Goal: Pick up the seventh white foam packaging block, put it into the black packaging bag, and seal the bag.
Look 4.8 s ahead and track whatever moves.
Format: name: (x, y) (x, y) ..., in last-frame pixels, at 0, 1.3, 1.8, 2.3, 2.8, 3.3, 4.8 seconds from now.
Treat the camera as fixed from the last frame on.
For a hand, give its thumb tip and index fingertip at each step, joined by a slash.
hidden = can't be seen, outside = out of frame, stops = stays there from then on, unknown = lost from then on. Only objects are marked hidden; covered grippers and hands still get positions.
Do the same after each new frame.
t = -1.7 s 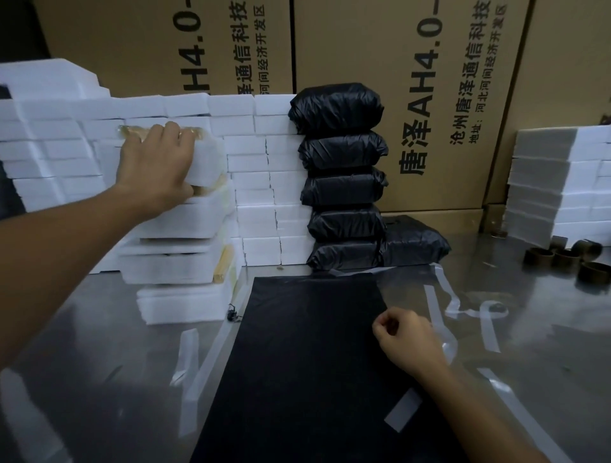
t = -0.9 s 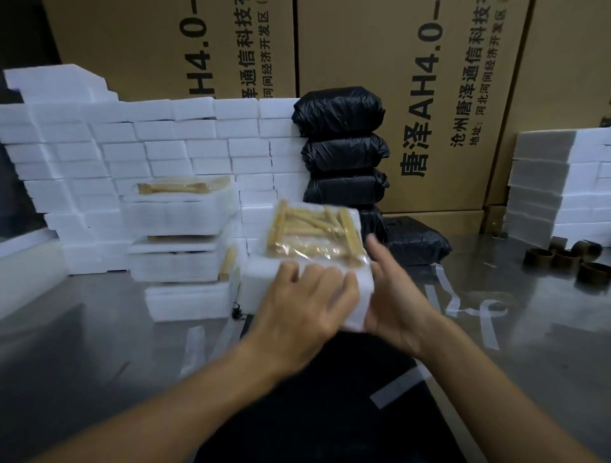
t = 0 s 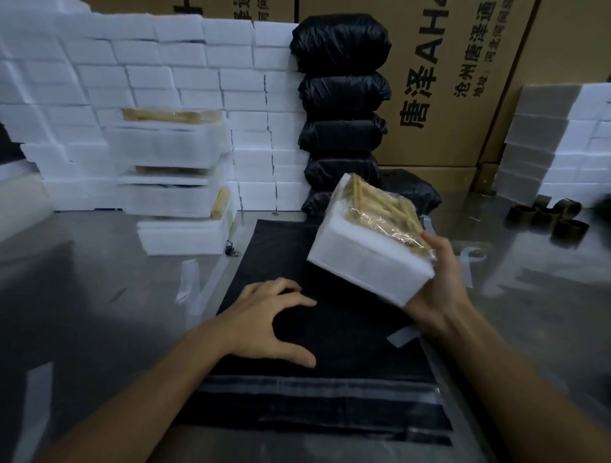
white foam block with wrapped wooden frame: (372, 241) (382, 231) (374, 264) (364, 305) (357, 317) (350, 322) (351, 287)
black plastic mailing bag: (320, 320) (300, 292) (274, 231) (262, 295) (258, 301) (253, 313) (283, 288)
translucent adhesive backing strip: (320, 387) (303, 339) (277, 343) (250, 348) (244, 350) (245, 352) hidden
left hand: (314, 360)/(317, 299) (287, 301)/(287, 296) (278, 258)/(292, 233) (257, 266)/(288, 213) (267, 266)/(300, 232) (311, 233)/(341, 231) (252, 271)/(272, 224)
right hand: (417, 230)/(384, 233) (429, 219)/(391, 228) unknown

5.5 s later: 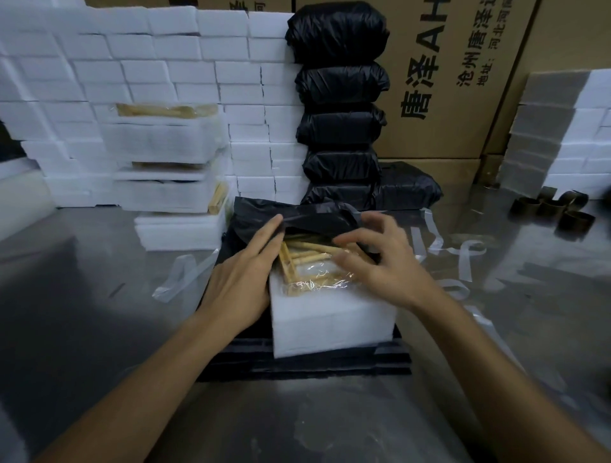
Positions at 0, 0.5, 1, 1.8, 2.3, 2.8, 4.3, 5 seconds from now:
white foam block with wrapped wooden frame: (329, 294) (331, 295) (332, 297) (316, 288) (307, 270) (290, 275) hidden hidden
black plastic mailing bag: (291, 229) (295, 231) (292, 236) (286, 235) (285, 228) (288, 246) (279, 262) (281, 260)
left hand: (260, 270)/(283, 226) (265, 275)/(271, 241) (279, 366)/(281, 285) (285, 340)/(275, 275) (278, 304)/(257, 277) (266, 296)/(229, 293) (308, 310)/(303, 302) (304, 313)/(290, 331)
right hand: (333, 258)/(333, 243) (341, 239)/(343, 231) (376, 237)/(350, 256) (343, 345)/(327, 259) (334, 302)/(341, 264) (329, 273)/(353, 267) (316, 239)/(293, 215) (310, 252)/(305, 218)

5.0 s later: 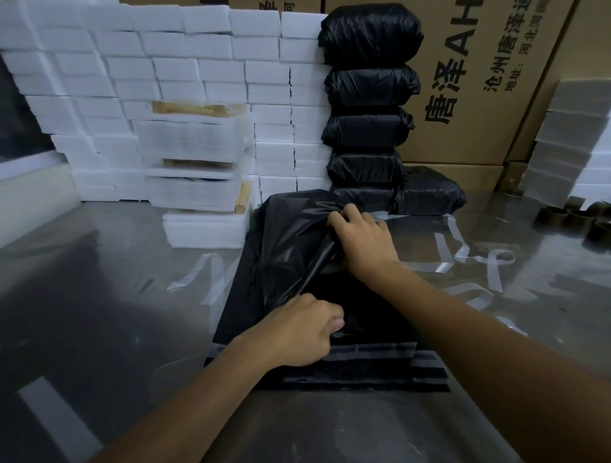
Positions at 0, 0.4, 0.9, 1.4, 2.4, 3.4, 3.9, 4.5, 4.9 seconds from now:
black plastic mailing bag: (310, 263) (302, 257) (300, 261) (312, 257) (312, 260) (312, 268) (317, 273) (314, 276) (322, 273)
left hand: (334, 317)/(321, 334) (341, 319)/(326, 338) (354, 322)/(337, 335) (257, 295)/(264, 296) (292, 253)/(277, 233) (267, 235)/(263, 231) (317, 208)/(292, 193) (305, 202)/(302, 213) (331, 240)/(283, 205)
right hand: (338, 255)/(333, 221) (309, 253)/(309, 210) (311, 249)/(303, 213) (353, 284)/(333, 279) (326, 249)/(350, 223) (343, 236)/(351, 223) (325, 196)/(338, 183) (313, 202)/(310, 214) (328, 195)/(334, 201)

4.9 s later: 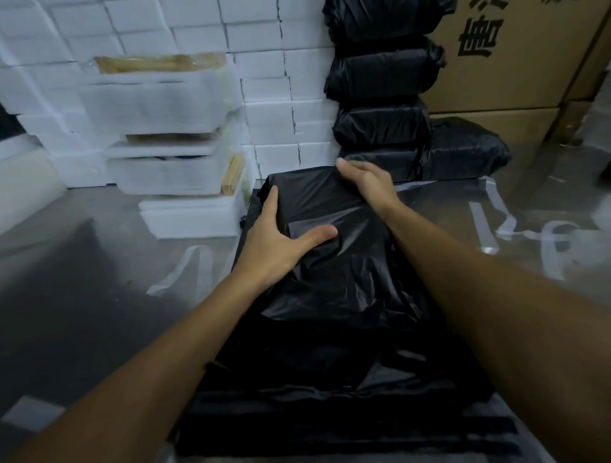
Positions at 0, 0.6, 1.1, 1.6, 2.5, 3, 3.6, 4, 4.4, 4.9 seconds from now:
black plastic mailing bag: (329, 263) (325, 267) (325, 265) (329, 254) (327, 248) (325, 244) (333, 243) (325, 242) (325, 240) (331, 238)
left hand: (335, 228)/(278, 182) (314, 272)/(269, 244) (283, 260)/(270, 273) (275, 278)/(281, 289) (275, 221)/(279, 212) (248, 258)/(270, 240) (274, 216)/(219, 217) (252, 173)/(208, 199) (231, 255)/(227, 232) (212, 191)/(228, 198)
right hand: (333, 165)/(342, 171) (350, 264)/(379, 209) (389, 269)/(387, 272) (386, 296)/(366, 263) (384, 206)/(383, 215) (405, 192)/(395, 189) (429, 215)/(378, 186) (389, 258)/(395, 249) (448, 180)/(439, 190) (480, 123)/(441, 165)

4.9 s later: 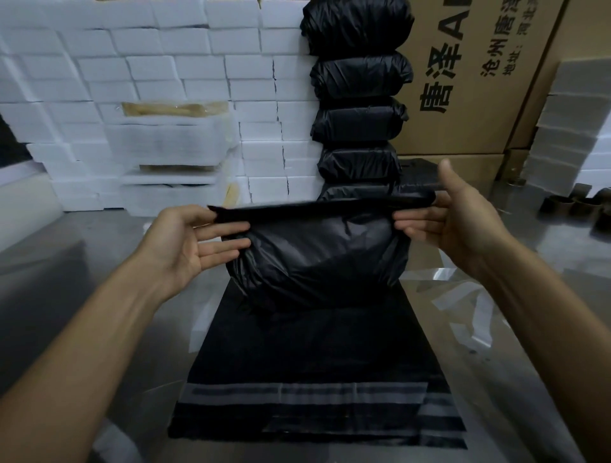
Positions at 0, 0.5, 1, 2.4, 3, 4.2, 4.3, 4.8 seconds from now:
black plastic mailing bag: (317, 253) (315, 258) (328, 258) (311, 260) (316, 259) (313, 259) (311, 260) (309, 272)
translucent adhesive backing strip: hidden (309, 237) (342, 231) (341, 207) (422, 218) hidden hidden hidden
left hand: (218, 213)/(232, 219) (231, 256)/(243, 230) (226, 264)/(243, 228) (221, 264)/(241, 229) (219, 263)/(239, 227) (268, 257)/(267, 248) (256, 242)/(264, 245) (236, 225)/(256, 226)
right hand: (428, 166)/(403, 196) (386, 231)/(389, 227) (233, 251)/(236, 235) (346, 192)/(352, 204) (434, 224)/(423, 204) (354, 244)/(353, 240) (357, 240)/(354, 230) (377, 210)/(362, 212)

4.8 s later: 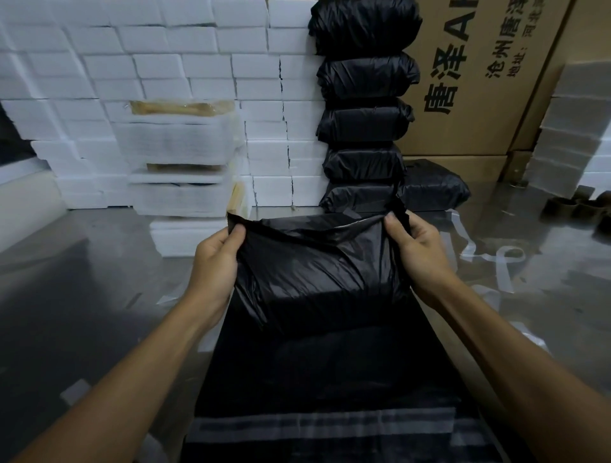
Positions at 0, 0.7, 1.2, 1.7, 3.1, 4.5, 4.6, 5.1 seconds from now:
black plastic mailing bag: (317, 272) (315, 272) (322, 271) (321, 273) (318, 267) (314, 270) (314, 269) (317, 257)
left hand: (245, 224)/(264, 225) (232, 222)/(241, 226) (238, 245)/(236, 260) (249, 255)/(227, 249) (309, 258)/(275, 228) (287, 255)/(264, 224) (287, 256)/(272, 227) (294, 249)/(295, 247)
right hand: (385, 211)/(370, 212) (385, 214)/(382, 223) (366, 232)/(366, 242) (368, 237)/(387, 244) (331, 240)/(336, 221) (368, 241)/(356, 237) (356, 250)/(353, 231) (351, 242)/(338, 239)

